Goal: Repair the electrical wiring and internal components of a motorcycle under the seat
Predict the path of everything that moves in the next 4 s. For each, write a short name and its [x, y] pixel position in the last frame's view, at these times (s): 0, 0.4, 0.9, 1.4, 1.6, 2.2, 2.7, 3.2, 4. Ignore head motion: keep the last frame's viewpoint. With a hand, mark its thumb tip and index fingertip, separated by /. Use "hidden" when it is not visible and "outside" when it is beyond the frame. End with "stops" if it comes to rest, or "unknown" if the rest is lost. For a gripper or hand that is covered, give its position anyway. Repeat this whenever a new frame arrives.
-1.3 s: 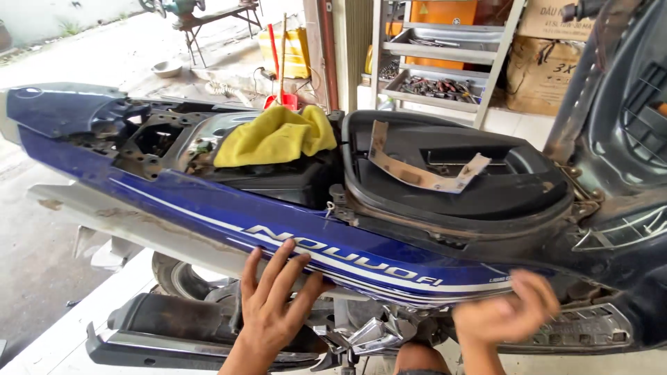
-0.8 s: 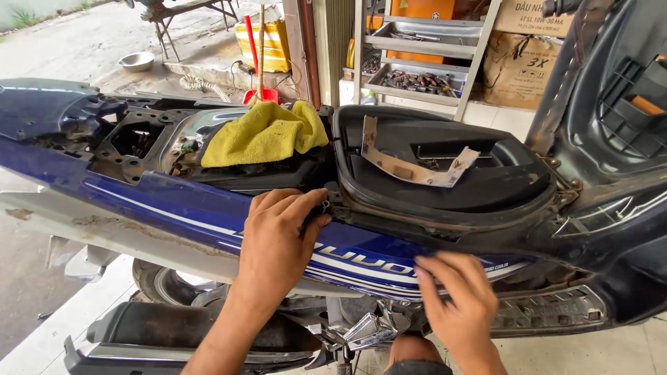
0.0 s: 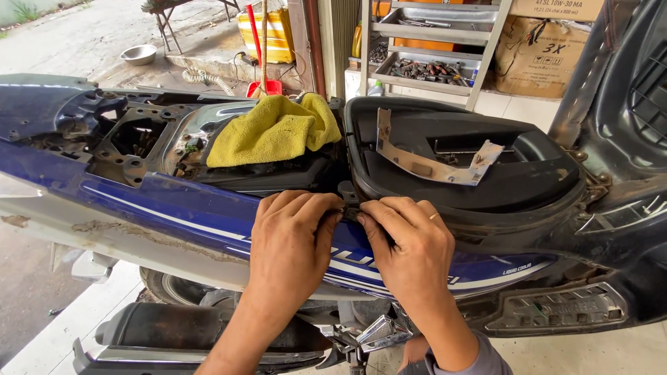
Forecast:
left hand: [335, 211]/[345, 203] [332, 209]/[343, 204] [331, 207]/[342, 206] [329, 217]/[353, 209] [333, 215]/[341, 191] [337, 227]/[341, 197] [335, 219]/[338, 204] [345, 216]/[343, 199] [324, 212]/[337, 202]

